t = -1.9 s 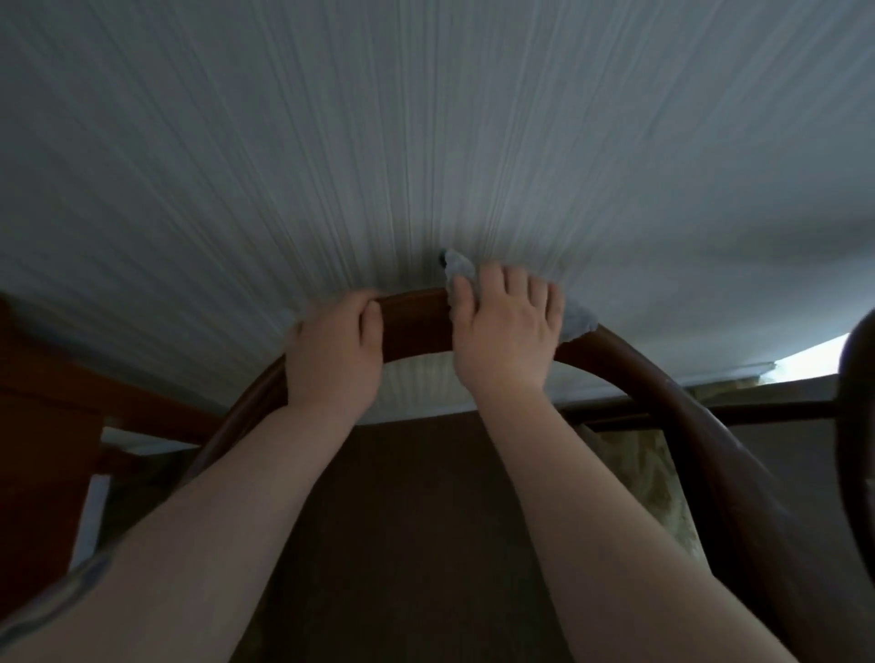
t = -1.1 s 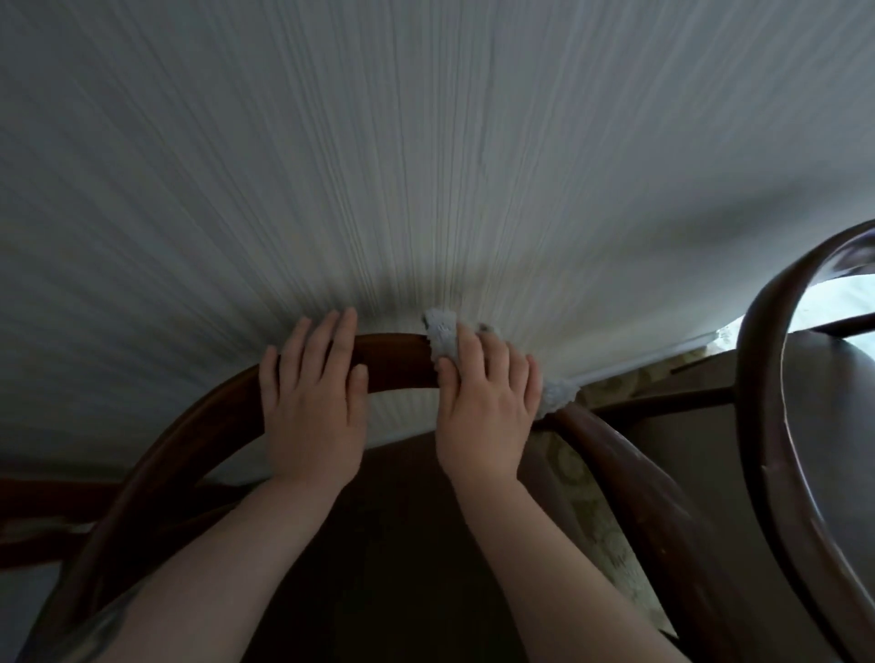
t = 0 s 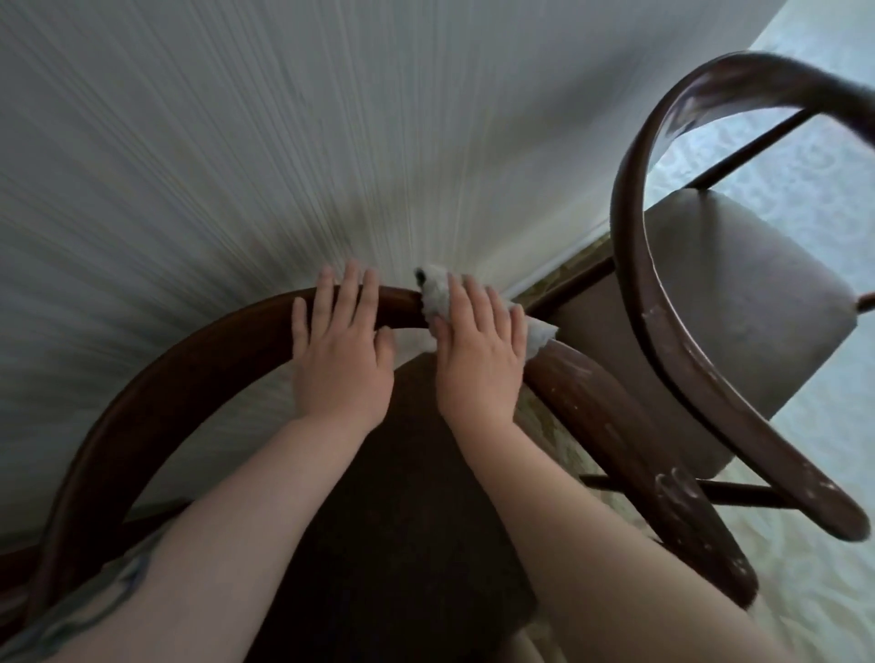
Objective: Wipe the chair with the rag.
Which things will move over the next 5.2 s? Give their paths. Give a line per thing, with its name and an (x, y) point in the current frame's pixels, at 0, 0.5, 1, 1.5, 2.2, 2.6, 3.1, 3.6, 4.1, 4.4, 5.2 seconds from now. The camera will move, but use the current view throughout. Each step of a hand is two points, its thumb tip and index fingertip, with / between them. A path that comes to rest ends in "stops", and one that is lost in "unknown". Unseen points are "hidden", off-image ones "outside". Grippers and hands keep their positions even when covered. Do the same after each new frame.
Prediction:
grey cleaning rag: (479, 314) (492, 322) (485, 320) (495, 309) (572, 373) (626, 426) (693, 498) (699, 527) (571, 406) (516, 335) (64, 543)
left hand: (384, 320)/(366, 263) (403, 314)/(386, 265) (424, 307)/(411, 261) (454, 308)/(439, 265) (544, 355)/(525, 306) (595, 408)/(580, 350) (596, 418)/(576, 357) (587, 414)/(580, 357) (434, 334)/(423, 280) (252, 367)/(209, 310) (66, 604)/(50, 591)
right hand: (447, 324)/(462, 278) (466, 334)/(482, 307) (433, 354)/(439, 287) (469, 327)/(468, 270) (495, 407)/(532, 351) (542, 453)/(586, 400) (663, 529)/(718, 482) (665, 560)/(721, 508) (521, 441)/(545, 380) (506, 356)/(519, 298) (61, 559)/(31, 545)

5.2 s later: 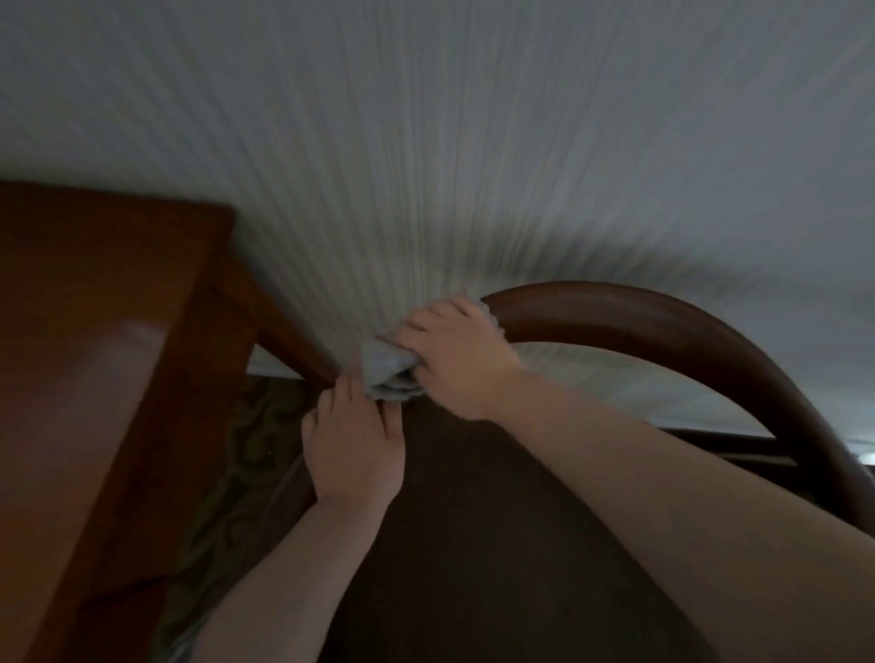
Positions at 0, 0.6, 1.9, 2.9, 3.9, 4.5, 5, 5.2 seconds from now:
grey cleaning rag: (417, 353) (359, 396) (445, 466) (488, 499) (383, 497) (441, 432) (553, 430) (535, 504)
left hand: (385, 391)/(367, 373) (303, 559)/(249, 518) (375, 602)/(328, 579) (354, 587)/(320, 567) (338, 578)/(308, 572) (445, 510)/(413, 479) (467, 504)/(437, 467) (473, 516)/(446, 474)
right hand: (418, 362)/(393, 337) (377, 422)/(347, 384) (440, 501)/(443, 450) (492, 541)/(486, 487) (389, 531)/(360, 497) (455, 461)/(425, 423) (551, 463)/(543, 415) (520, 544)/(511, 486)

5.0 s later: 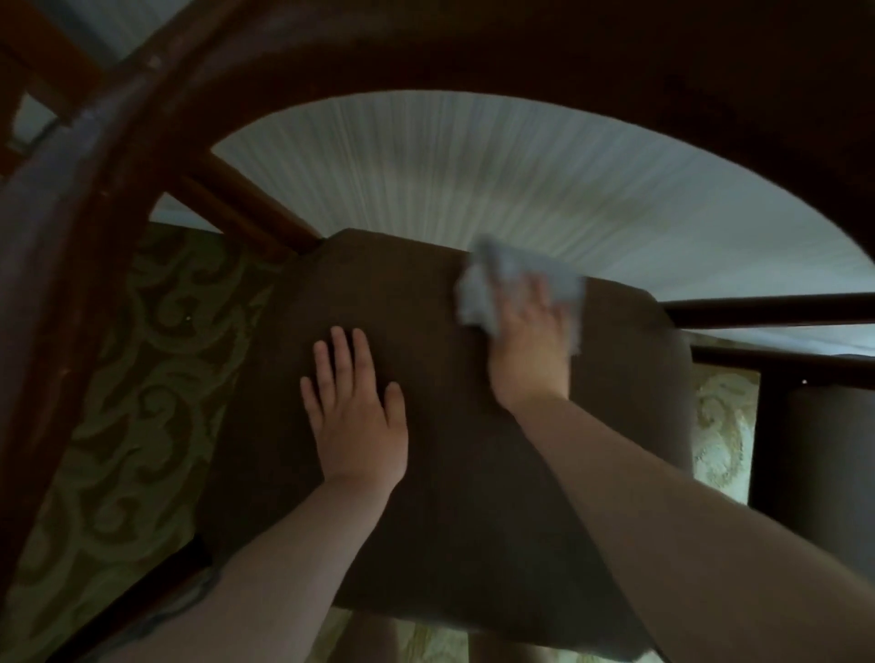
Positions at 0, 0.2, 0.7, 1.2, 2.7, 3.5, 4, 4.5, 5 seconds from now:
grey cleaning rag: (520, 290) (479, 381) (444, 426) (558, 517) (531, 491) (602, 323) (279, 470) (282, 492) outside
left hand: (386, 375)/(345, 325) (392, 391)/(357, 335) (394, 445)/(380, 381) (443, 511)/(443, 448) (457, 439)/(441, 380) (405, 392)/(371, 345) (295, 539)/(212, 473) (223, 514)/(169, 478) outside
right hand: (510, 333)/(508, 268) (454, 428)/(450, 356) (426, 481)/(405, 415) (532, 554)/(542, 491) (497, 534)/(505, 468) (571, 363)/(588, 302) (340, 525)/(282, 526) (314, 552)/(275, 532) outside

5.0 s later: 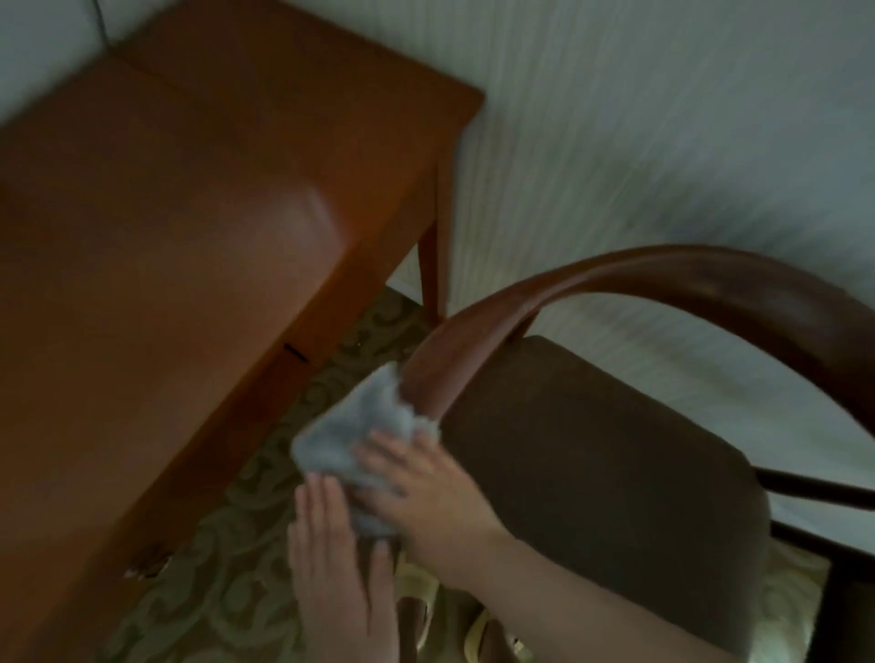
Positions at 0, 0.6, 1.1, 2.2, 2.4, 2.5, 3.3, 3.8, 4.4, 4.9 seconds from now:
grey cleaning rag: (362, 440) (503, 318) outside hidden hidden hidden hidden hidden hidden hidden
left hand: (380, 524)/(330, 464) (456, 389)/(420, 346) (661, 224)/(646, 142) unknown
right hand: (378, 515)/(341, 480) (512, 344)/(499, 289) outside unknown

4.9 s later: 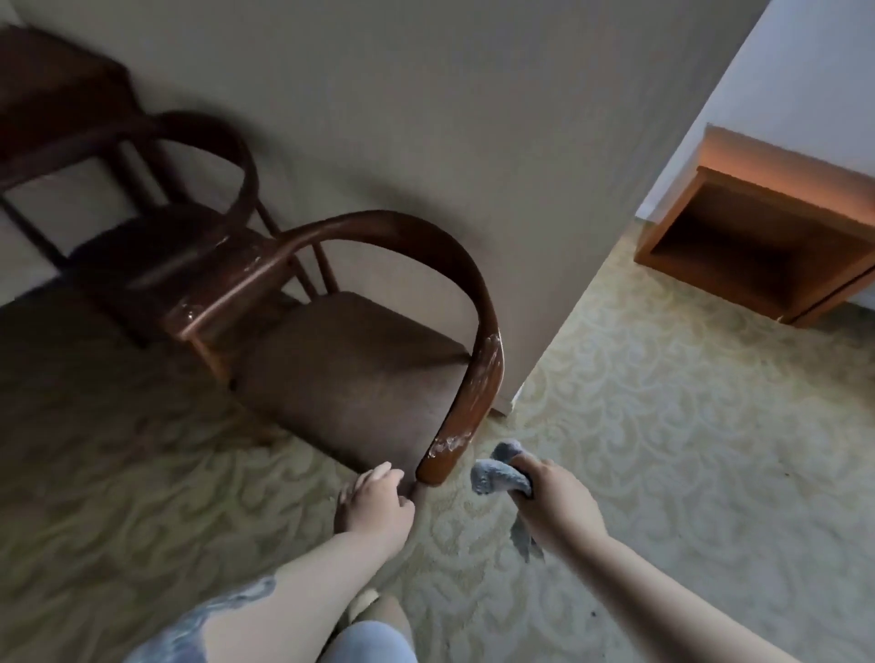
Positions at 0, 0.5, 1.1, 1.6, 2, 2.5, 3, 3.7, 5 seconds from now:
grey cleaning rag: (506, 485) (470, 422) (462, 390) (464, 419) (468, 411) (453, 408) (488, 356) (483, 316) (475, 374)
left hand: (402, 491)/(406, 467) (411, 472)/(407, 462) (413, 464)/(404, 466) (439, 457)/(399, 445) (440, 448)/(400, 442) (441, 442)/(403, 436) (455, 428)/(421, 432) (470, 388)/(439, 382) (439, 445)/(397, 459)
right hand: (514, 473)/(502, 465) (498, 460)/(468, 429) (474, 412)/(441, 398) (487, 451)/(451, 443) (490, 438)/(461, 437) (464, 418)/(429, 413) (503, 386)/(475, 361) (502, 341)/(472, 322) (496, 390)/(461, 378)

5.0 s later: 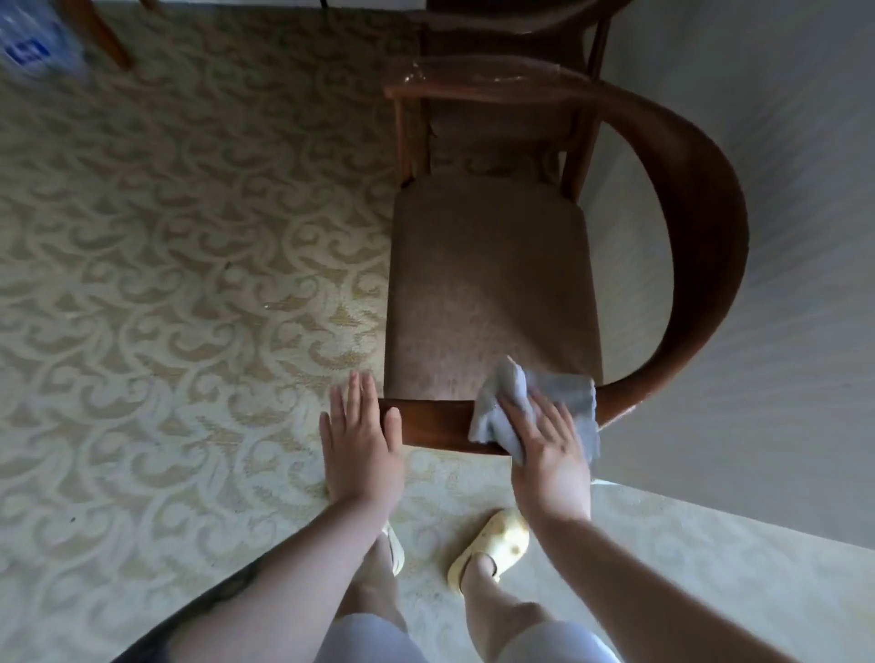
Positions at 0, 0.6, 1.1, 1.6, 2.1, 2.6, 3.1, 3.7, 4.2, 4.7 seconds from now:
grey cleaning rag: (533, 410) (407, 412) (551, 412) (686, 334) (621, 379) (457, 426) (435, 414) (451, 438) (523, 411) (702, 286)
left hand: (393, 408)/(366, 369) (355, 412)/(342, 365) (465, 433)/(464, 401) (597, 395)/(580, 367) (574, 407)/(560, 368) (400, 438)/(386, 382) (368, 428)/(369, 385) (374, 432)/(382, 383) (466, 433)/(462, 389) (653, 374)/(648, 340)
right hand: (529, 451)/(513, 394) (389, 446)/(372, 410) (545, 435)/(521, 390) (665, 380)/(659, 337) (609, 422)/(595, 380) (432, 469)/(418, 431) (422, 439)/(412, 399) (420, 490)/(419, 425) (503, 452)/(491, 398) (682, 318)/(692, 263)

